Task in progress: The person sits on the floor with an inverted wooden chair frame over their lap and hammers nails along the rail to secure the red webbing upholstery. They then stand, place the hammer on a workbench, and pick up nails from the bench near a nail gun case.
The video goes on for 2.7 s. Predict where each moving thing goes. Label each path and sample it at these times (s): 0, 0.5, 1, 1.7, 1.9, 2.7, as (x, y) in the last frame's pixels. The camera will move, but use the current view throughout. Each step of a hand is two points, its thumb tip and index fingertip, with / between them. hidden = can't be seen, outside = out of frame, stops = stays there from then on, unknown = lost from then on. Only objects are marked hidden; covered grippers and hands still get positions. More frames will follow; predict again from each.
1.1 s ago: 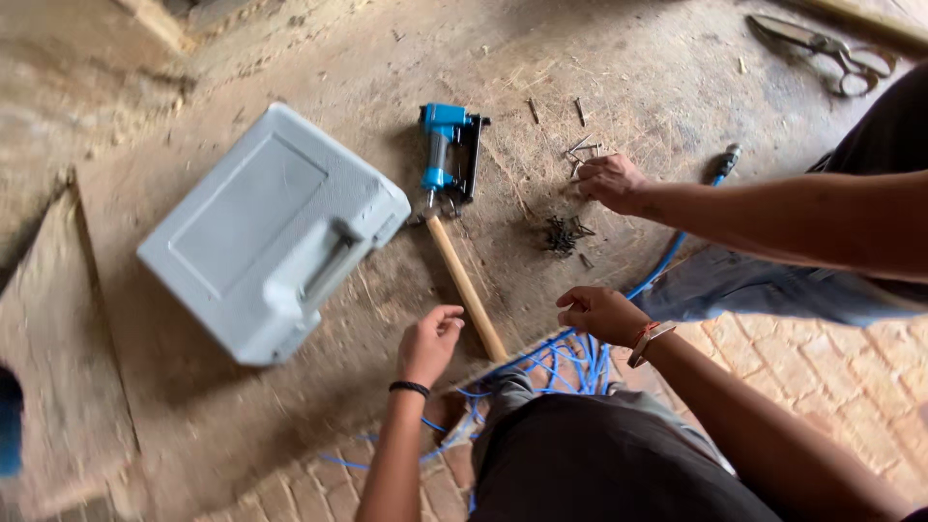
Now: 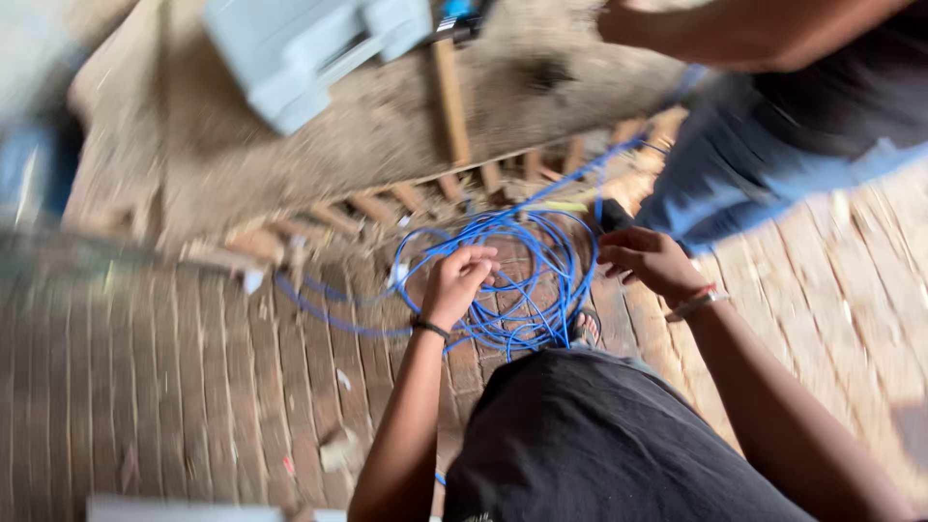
small metal nails: (483, 261) (569, 333) (797, 450) outside outside outside
left hand: (485, 264)/(492, 255) (568, 340)/(578, 337) (801, 451)/(805, 449) outside outside outside
right hand: (607, 253)/(599, 247) (754, 446)/(761, 431) outside outside unknown

